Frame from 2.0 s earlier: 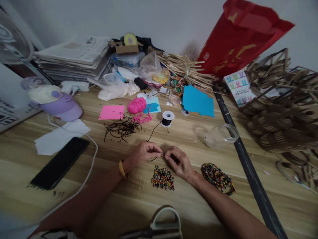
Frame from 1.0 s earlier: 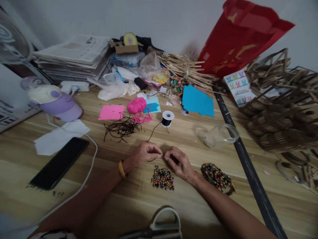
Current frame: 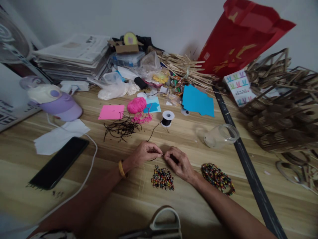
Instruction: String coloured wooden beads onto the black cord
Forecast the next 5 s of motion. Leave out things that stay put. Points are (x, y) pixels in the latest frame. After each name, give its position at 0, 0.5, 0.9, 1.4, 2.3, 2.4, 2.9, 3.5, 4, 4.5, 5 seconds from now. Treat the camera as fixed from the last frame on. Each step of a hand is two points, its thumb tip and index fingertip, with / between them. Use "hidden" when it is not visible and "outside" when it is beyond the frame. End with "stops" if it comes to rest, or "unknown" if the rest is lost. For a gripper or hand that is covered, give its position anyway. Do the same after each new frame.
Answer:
black cord with strung beads: (163, 156) (164, 157) (164, 157) (164, 157) (171, 156) (171, 156) (167, 155) (163, 157) stops
right hand: (166, 157)/(166, 160) (166, 157)/(165, 160) (164, 160)/(164, 159) (165, 160)/(163, 159) (181, 158)/(178, 156) (182, 157)/(179, 155) (171, 156)/(170, 152) (164, 160)/(163, 159) (163, 161)/(162, 159) (160, 167)/(161, 159) (163, 162)/(163, 161)

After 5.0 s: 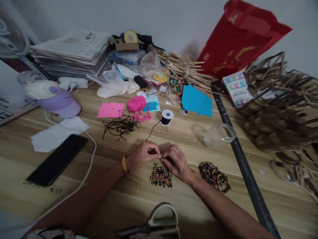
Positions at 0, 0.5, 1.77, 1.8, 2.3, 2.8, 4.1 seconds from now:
small wooden bead: hidden hidden (156, 164) (156, 164) (158, 155) (161, 154) (161, 155)
left hand: (161, 157)/(159, 158) (161, 158)/(159, 158) (153, 163)/(154, 165) (152, 163)/(154, 165) (158, 157)/(159, 156) (161, 157)/(161, 154) (161, 157)/(162, 156)
right hand: (162, 160)/(162, 159) (162, 160)/(160, 159) (165, 156)/(162, 157) (165, 156)/(163, 156) (166, 154)/(164, 155) (164, 156)/(163, 158) (164, 156)/(163, 158)

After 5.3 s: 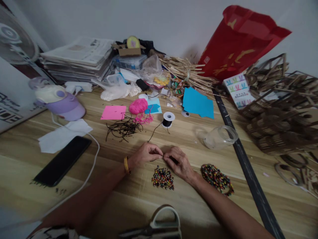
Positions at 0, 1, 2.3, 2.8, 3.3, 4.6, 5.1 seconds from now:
left hand: (162, 158)/(163, 157) (162, 160)/(163, 158) (163, 159)/(162, 160) (163, 158)/(161, 158) (163, 158)/(160, 158) (159, 164)/(159, 164) (159, 170)/(158, 173)
right hand: (165, 158)/(164, 160) (164, 160)/(165, 160) (164, 161)/(162, 159) (167, 158)/(168, 156) (183, 147)/(179, 145) (167, 158)/(164, 159) (169, 154)/(167, 155)

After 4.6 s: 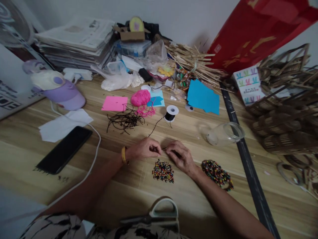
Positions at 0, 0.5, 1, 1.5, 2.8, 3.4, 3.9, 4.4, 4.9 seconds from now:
small dark wooden bead: hidden hidden (161, 161) (161, 158) (164, 149) stops
left hand: (160, 157)/(160, 158) (160, 164)/(159, 166) (160, 163)/(159, 166) (161, 159)/(160, 161) (164, 153)/(163, 150) stops
right hand: (168, 153)/(166, 153) (171, 149)/(169, 150) (171, 147)/(170, 148) (171, 147)/(169, 148) (168, 152)/(167, 153) stops

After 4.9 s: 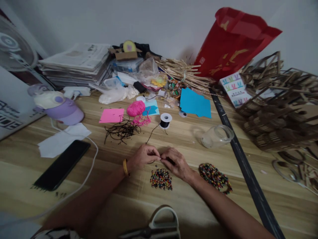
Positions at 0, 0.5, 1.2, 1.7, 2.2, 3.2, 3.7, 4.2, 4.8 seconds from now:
left hand: (161, 160)/(159, 159) (161, 159)/(160, 160) (156, 155)/(156, 154) (157, 156)/(156, 155) (157, 156)/(156, 155) (159, 159)/(158, 158) (159, 158)/(158, 157) (160, 171)/(159, 172) (160, 161)/(160, 162)
right hand: (162, 161)/(161, 160) (162, 161)/(161, 161) (165, 159)/(163, 158) (179, 148)/(175, 147) (186, 143)/(179, 144) (161, 161)/(160, 161) (163, 157)/(162, 158) stops

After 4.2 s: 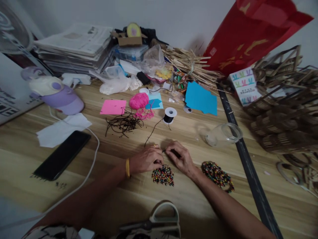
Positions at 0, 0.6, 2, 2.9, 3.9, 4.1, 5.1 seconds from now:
left hand: (162, 167)/(161, 168) (163, 157)/(163, 158) (161, 152)/(162, 151) (161, 152)/(162, 151) (162, 155)/(163, 152) (162, 154)/(161, 153) (162, 153)/(161, 154)

